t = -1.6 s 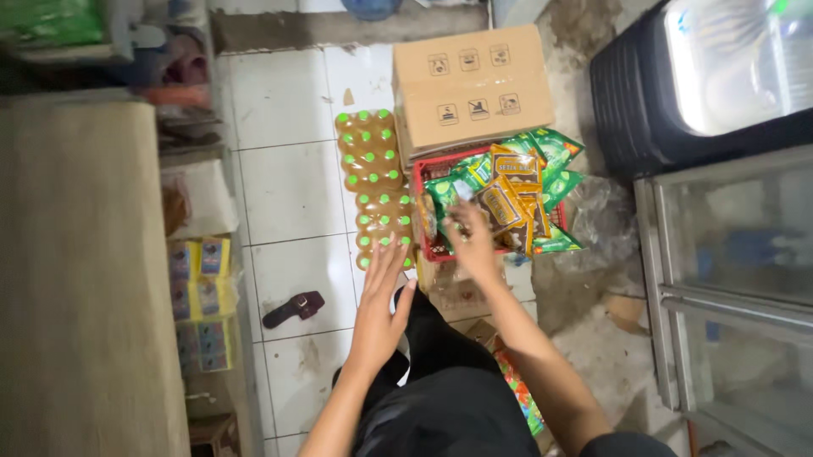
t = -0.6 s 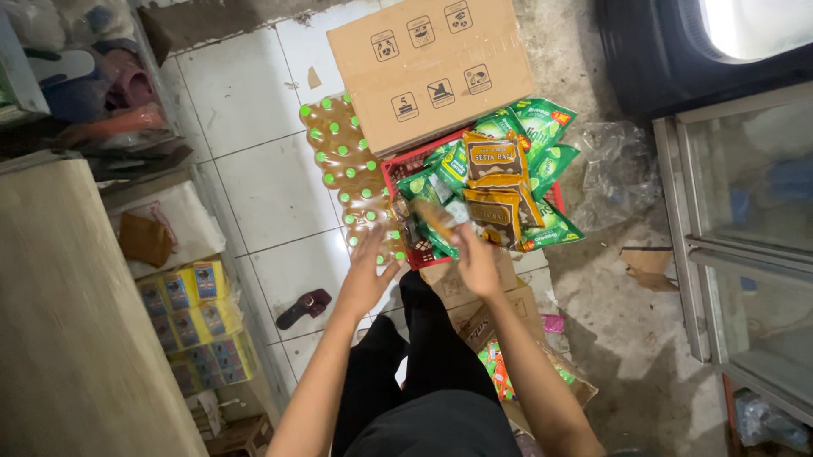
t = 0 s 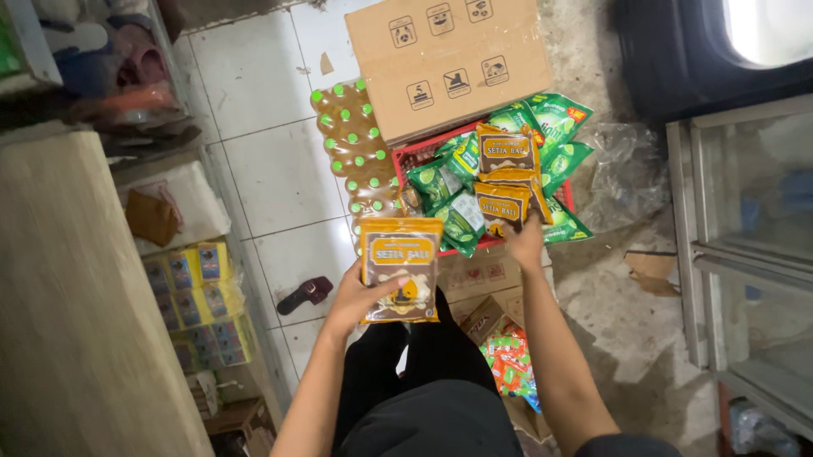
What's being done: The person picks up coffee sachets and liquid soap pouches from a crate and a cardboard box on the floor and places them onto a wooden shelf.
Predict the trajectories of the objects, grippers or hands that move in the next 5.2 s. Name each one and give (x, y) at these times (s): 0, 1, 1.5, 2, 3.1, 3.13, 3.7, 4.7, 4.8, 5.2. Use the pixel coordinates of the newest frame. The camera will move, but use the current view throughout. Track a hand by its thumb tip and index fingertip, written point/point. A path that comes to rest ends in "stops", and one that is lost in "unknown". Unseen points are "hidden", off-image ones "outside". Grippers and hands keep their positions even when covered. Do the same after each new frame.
orange and brown coffee sachet: (400, 269) outside outside outside outside outside outside outside outside outside
orange and brown coffee sachet: (503, 207) outside outside outside outside outside outside hidden hidden hidden
left hand: (403, 282)/(393, 258) outside/(237, 445) outside outside outside outside outside outside outside outside
right hand: (504, 220)/(523, 214) (286, 431)/(266, 383) outside outside outside outside outside outside outside outside

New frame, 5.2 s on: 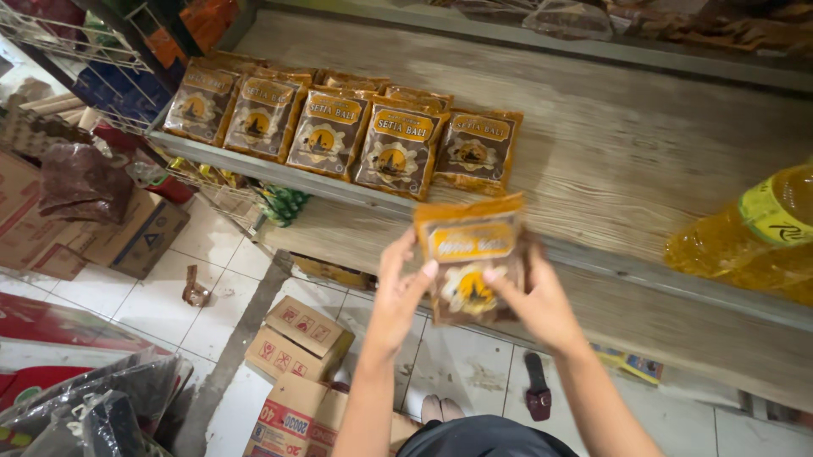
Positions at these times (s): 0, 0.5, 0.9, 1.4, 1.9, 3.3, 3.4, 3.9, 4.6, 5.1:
orange and brown coffee sachet: (473, 259) (471, 165) (463, 171) stops
left hand: (432, 270)/(419, 237) (407, 180)/(382, 146) (412, 184)/(396, 149) (403, 182)/(394, 147) (441, 193)/(421, 155) outside outside outside outside outside
right hand: (487, 275)/(500, 239) (479, 187)/(514, 152) (467, 194)/(495, 147) (435, 198)/(448, 161) (452, 187)/(476, 144) outside outside outside outside outside

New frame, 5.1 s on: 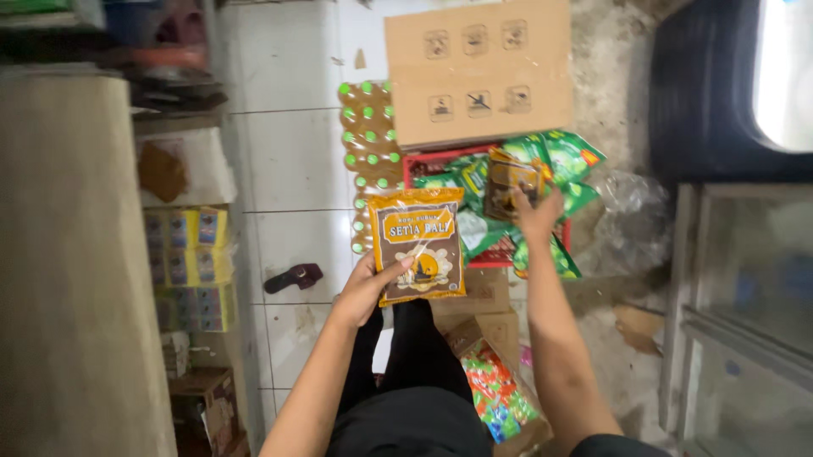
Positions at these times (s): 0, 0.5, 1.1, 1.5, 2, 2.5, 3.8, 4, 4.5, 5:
orange and brown coffee sachet: (418, 245) (344, 247) (225, 431) outside outside outside outside outside outside outside
orange and brown coffee sachet: (514, 185) (486, 206) (312, 379) outside outside outside outside outside outside hidden
left hand: (409, 261)/(412, 247) (363, 270)/(352, 246) (312, 409)/(285, 372) outside outside outside outside outside outside outside
right hand: (516, 188)/(550, 178) (496, 216)/(498, 200) (338, 344)/(327, 309) outside outside outside outside outside outside outside

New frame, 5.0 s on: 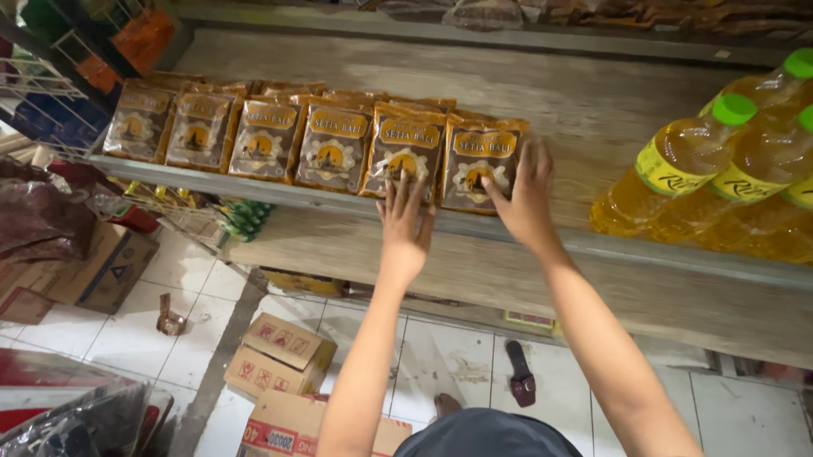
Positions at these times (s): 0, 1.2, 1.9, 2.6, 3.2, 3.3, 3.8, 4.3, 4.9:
orange and brown coffee sachet: hidden hidden outside outside outside outside outside (450, 418) (457, 362)
left hand: (429, 208)/(422, 174) outside/(700, 451) outside outside outside outside outside/(652, 438) (447, 387)/(449, 371) (411, 309)/(431, 310)
right hand: (485, 180)/(527, 139) outside outside outside outside outside outside (495, 377)/(495, 366) (489, 383)/(485, 349)

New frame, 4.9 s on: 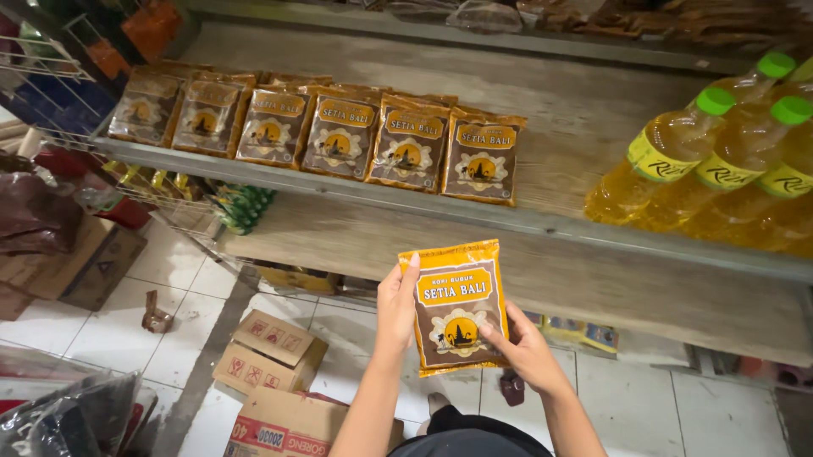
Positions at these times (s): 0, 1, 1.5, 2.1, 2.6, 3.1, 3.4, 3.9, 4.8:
orange and brown coffee sachet: (456, 307) (540, 239) (561, 224) (538, 132) (488, 143) (488, 133) (482, 132) (482, 132) hidden
left hand: (415, 262)/(432, 265) (461, 234)/(448, 201) (499, 214)/(489, 172) (428, 188)/(431, 163) (476, 191)/(470, 165) (478, 191)/(470, 167) (456, 190)/(459, 153) (459, 201)/(452, 165) outside/(294, 454)
right hand: (484, 327)/(480, 301) (544, 260)/(563, 240) (559, 247)/(584, 231) (533, 163)/(563, 136) (486, 170)/(533, 131) (486, 174)/(523, 141) (473, 168)/(500, 123) (470, 179)/(485, 138) (324, 410)/(304, 385)

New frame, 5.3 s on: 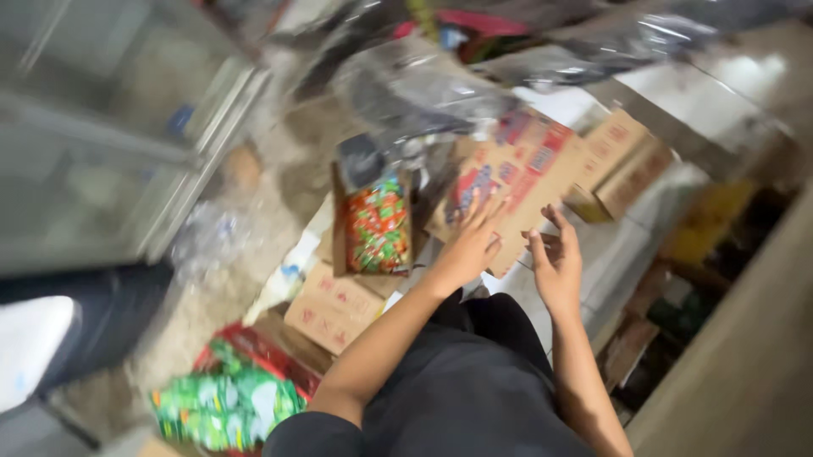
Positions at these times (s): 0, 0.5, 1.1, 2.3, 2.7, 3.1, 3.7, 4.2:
left hand: (500, 242)/(505, 196) (302, 340)/(265, 302) outside outside outside outside outside outside
right hand: (532, 232)/(549, 206) (335, 290)/(337, 258) outside/(186, 444) outside outside outside outside outside

